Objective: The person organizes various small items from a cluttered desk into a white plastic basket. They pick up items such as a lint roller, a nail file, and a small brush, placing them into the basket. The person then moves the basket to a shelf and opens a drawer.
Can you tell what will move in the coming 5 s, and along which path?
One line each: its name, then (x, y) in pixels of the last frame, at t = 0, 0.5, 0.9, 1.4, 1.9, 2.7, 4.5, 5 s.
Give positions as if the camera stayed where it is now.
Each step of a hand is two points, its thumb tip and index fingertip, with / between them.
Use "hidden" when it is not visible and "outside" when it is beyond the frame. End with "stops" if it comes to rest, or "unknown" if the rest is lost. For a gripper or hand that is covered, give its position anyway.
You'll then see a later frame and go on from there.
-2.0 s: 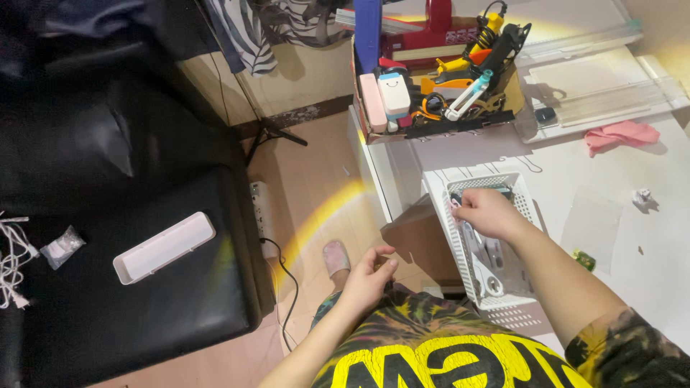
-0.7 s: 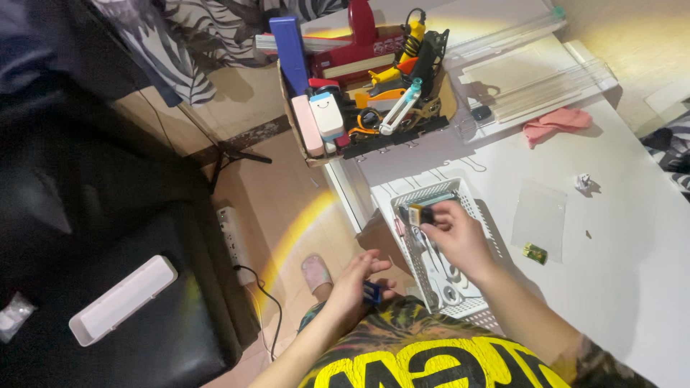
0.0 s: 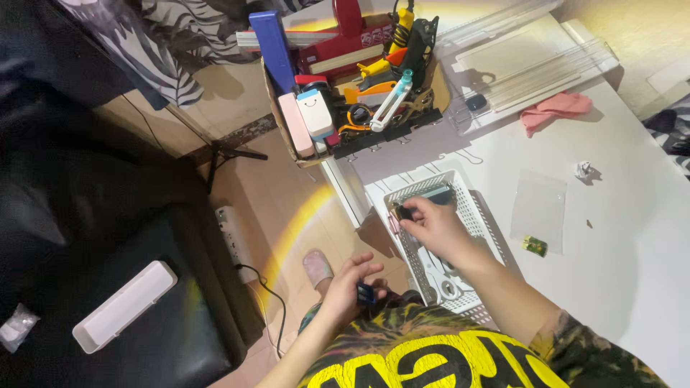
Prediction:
small blue stamp: (365, 293) (363, 297) hidden hidden hidden (419, 277) (276, 305) (276, 305)
small black-capped bottle: (402, 211) (394, 208) (391, 202) (393, 209) (395, 217) (264, 290) stops
left hand: (377, 271)/(373, 262) (384, 276)/(378, 263) (416, 269)/(394, 234) (415, 272)/(394, 237) (418, 273)/(397, 242) (424, 274)/(431, 244) unknown
right hand: (404, 230)/(404, 211) (400, 226)/(400, 216) (392, 215)/(391, 206) (401, 223)/(394, 210) (403, 237)/(399, 230) (429, 298)/(424, 283) (495, 245)/(495, 229) (554, 188)/(562, 173)

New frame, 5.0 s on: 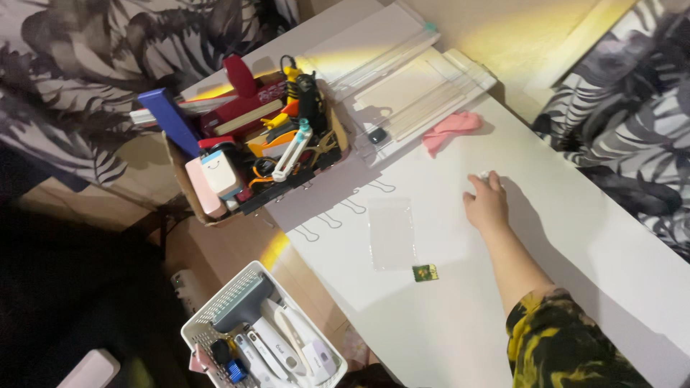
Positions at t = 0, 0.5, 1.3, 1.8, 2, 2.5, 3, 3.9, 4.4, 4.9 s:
white plastic basket: hidden (256, 357) (246, 381) outside outside outside outside outside outside outside
clear empty plastic bag: (391, 233) (391, 233) (341, 270) (347, 293) (271, 355) outside outside outside hidden hidden
small green wrapper: (425, 273) (415, 281) (357, 264) (364, 273) (296, 324) outside outside hidden hidden hidden
crumpled paper ball: (484, 177) (426, 272) (397, 223) (405, 232) (360, 264) (217, 355) outside outside hidden hidden
right hand: (467, 199)/(472, 184) (423, 287)/(425, 260) (387, 242)/(397, 229) (406, 242)/(415, 232) (353, 274)/(359, 266) (218, 365)/(220, 350) outside/(25, 385) outside outside outside

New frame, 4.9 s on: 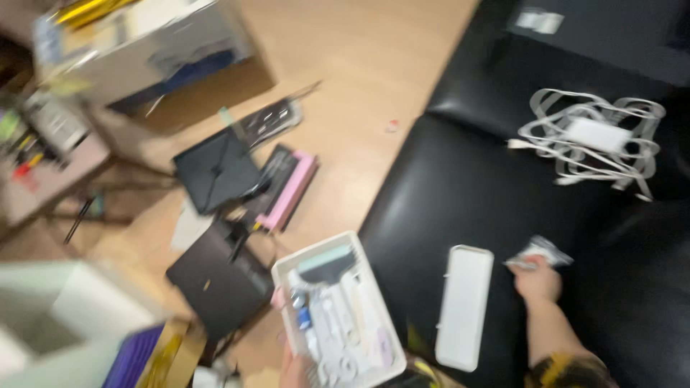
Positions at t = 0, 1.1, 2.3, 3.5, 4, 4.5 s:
white plastic basket: (337, 313) outside outside stops
small bag of white pieces: (541, 254) (235, 300) (135, 282) outside outside outside
left hand: (308, 367)/(302, 336) outside outside outside outside outside
right hand: (512, 268)/(525, 266) (253, 304)/(256, 287) (156, 274)/(164, 269) outside outside (113, 270)/(117, 269)

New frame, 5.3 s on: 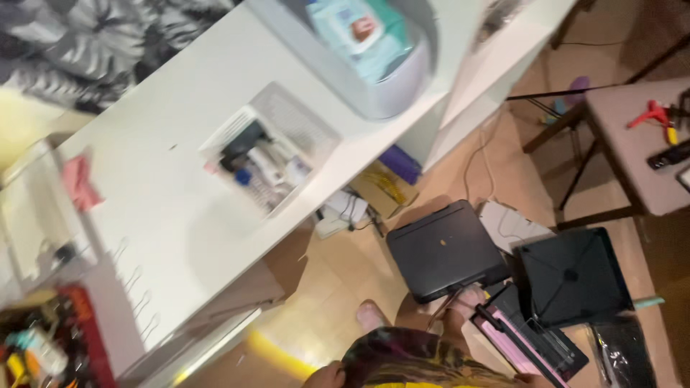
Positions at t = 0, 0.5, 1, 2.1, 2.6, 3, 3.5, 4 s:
cardboard box of tools: (49, 345) (49, 345) (49, 345) (85, 367) (97, 372) (143, 378) (173, 306) (152, 312)
left hand: (347, 382)/(349, 373) outside outside outside outside outside outside outside
right hand: (497, 370)/(500, 369) (379, 313)/(378, 301) (389, 266)/(389, 258) (262, 352)/(264, 340) (225, 345)/(222, 334) (206, 349)/(183, 302) (225, 321)/(223, 288) (201, 343)/(210, 313)

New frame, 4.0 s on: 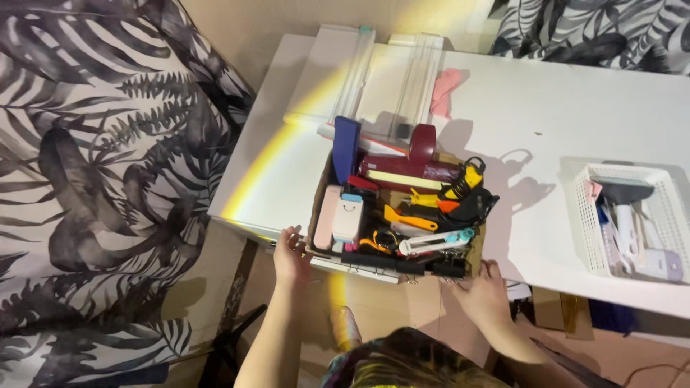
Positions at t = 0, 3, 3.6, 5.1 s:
long white plastic tray: hidden (334, 350) outside (525, 249)
left hand: (287, 238)/(294, 236) (301, 331)/(307, 317) outside/(345, 379) (297, 367)/(301, 359)
right hand: (447, 286)/(464, 271) outside outside (496, 304)/(491, 296)

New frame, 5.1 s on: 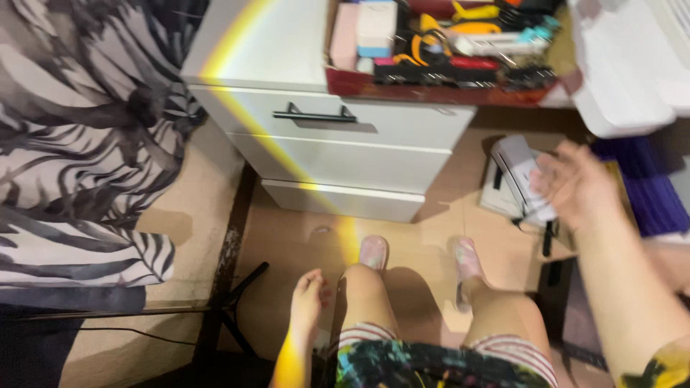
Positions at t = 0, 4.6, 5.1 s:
white drawer: (340, 164) (334, 211) (332, 208)
right hand: (573, 158)/(562, 155) (431, 277)/(446, 275) (426, 272)/(439, 270)

